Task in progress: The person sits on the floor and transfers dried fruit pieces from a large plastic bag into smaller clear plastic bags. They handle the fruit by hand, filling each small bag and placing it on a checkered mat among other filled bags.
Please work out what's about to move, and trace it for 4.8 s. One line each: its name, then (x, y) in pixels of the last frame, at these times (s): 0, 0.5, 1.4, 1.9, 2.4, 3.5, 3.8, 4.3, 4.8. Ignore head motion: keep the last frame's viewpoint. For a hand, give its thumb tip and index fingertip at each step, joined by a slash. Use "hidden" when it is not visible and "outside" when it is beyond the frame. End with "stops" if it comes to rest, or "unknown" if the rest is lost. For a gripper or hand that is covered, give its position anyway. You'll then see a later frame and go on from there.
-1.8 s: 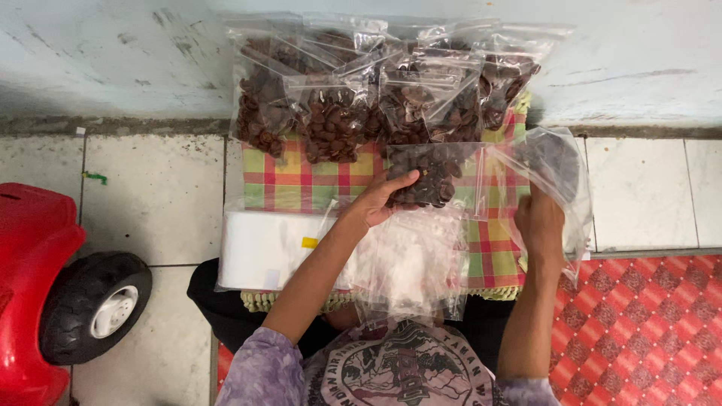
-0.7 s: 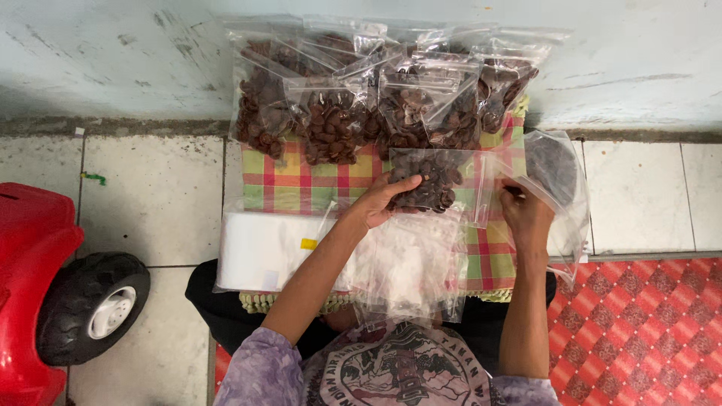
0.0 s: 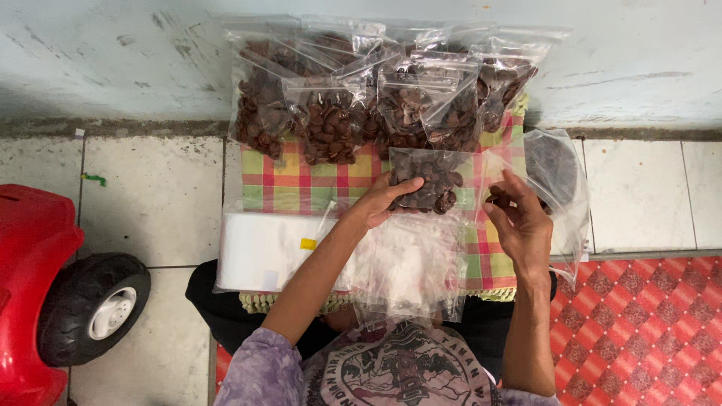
right hand: (485, 205)/(507, 174) (491, 214)/(496, 175) (488, 200)/(501, 154) (476, 199)/(488, 147) (477, 199)/(480, 148) (523, 183)/(541, 168) (531, 168)/(554, 173) (522, 174)/(523, 175) (553, 174)/(550, 169)

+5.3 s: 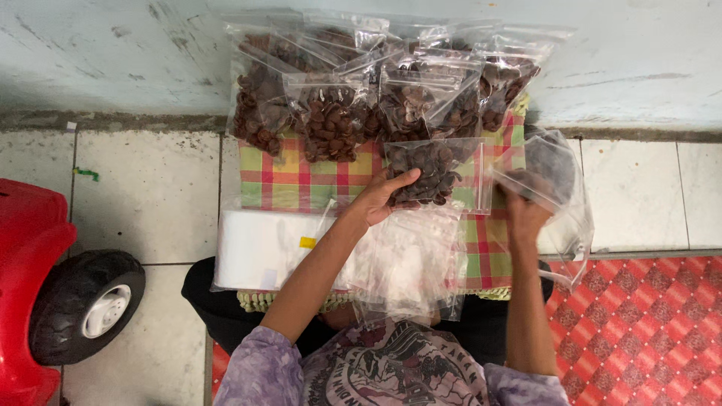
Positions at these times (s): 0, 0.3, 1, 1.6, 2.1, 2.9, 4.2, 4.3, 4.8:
dried fruit piece: hidden (469, 237) (469, 237) (469, 237) (467, 238) (495, 197) hidden hidden hidden
right hand: (495, 178)/(505, 179) (482, 185)/(497, 170) (500, 202)/(507, 182) (520, 203)/(521, 176) (478, 243)/(465, 233) (498, 209)/(524, 176) (494, 216)/(516, 195) (497, 217)/(520, 196) (499, 220)/(514, 197)

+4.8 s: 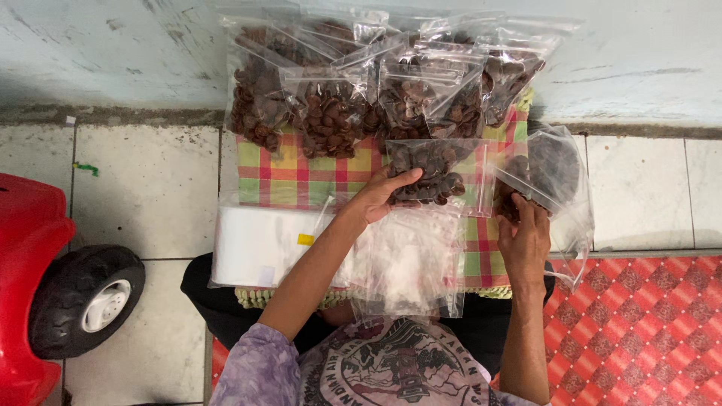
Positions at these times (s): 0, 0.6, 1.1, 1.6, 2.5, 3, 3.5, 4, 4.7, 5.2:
handful of dried fruit pieces: hidden (514, 204) (518, 207) (512, 203) (479, 210) (474, 207) (469, 221) hidden hidden hidden
left hand: (418, 171)/(421, 166) (418, 171)/(419, 168) (418, 171)/(422, 168) (423, 177)/(424, 171) (423, 179)/(427, 172) (419, 176)/(423, 170) (422, 181)/(425, 172) (411, 174)/(415, 168) (409, 164)/(408, 158) (414, 169)/(412, 156)
right hand: (501, 218)/(517, 194) (511, 219)/(516, 203) (513, 217)/(526, 198) (517, 208)/(529, 192) (487, 228)/(518, 165) (494, 216)/(509, 170) (480, 228)/(484, 167) (526, 212)/(518, 165) (525, 235)/(518, 215) (499, 196)/(521, 193)

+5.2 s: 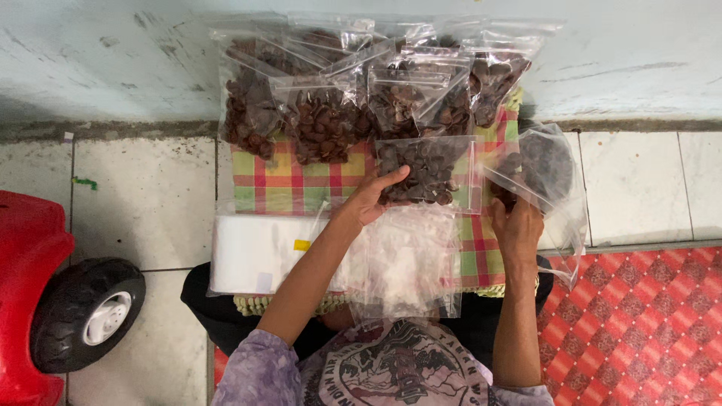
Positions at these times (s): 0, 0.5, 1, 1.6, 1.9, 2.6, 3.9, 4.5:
handful of dried fruit pieces: hidden (515, 204) (485, 189) hidden hidden hidden hidden hidden
left hand: (406, 171)/(404, 159) (404, 172)/(403, 163) (404, 176)/(404, 170) (411, 171)/(412, 170) (412, 172)/(412, 174) (409, 171)/(409, 170) (407, 169)/(406, 165) (397, 160)/(417, 147)
right hand: (492, 195)/(513, 191) (512, 203)/(514, 192) (492, 190)/(492, 178) (490, 175)/(486, 138) (485, 176)/(494, 129) (486, 199)/(493, 140) (503, 203)/(497, 144) (477, 189)/(482, 181)

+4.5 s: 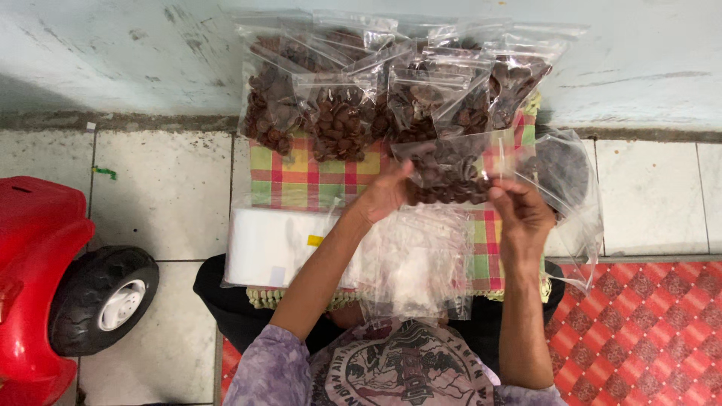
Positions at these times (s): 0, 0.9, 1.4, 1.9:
small clear zip bag of dried fruit: (451, 169) (451, 204) (448, 185) (447, 162)
left hand: (415, 159)/(434, 147) (407, 138)/(409, 119) (438, 169)/(443, 159) (425, 141)/(431, 132)
right hand: (494, 190)/(500, 183) (492, 196)/(517, 168) (425, 237)/(418, 219) (376, 244)/(368, 231)

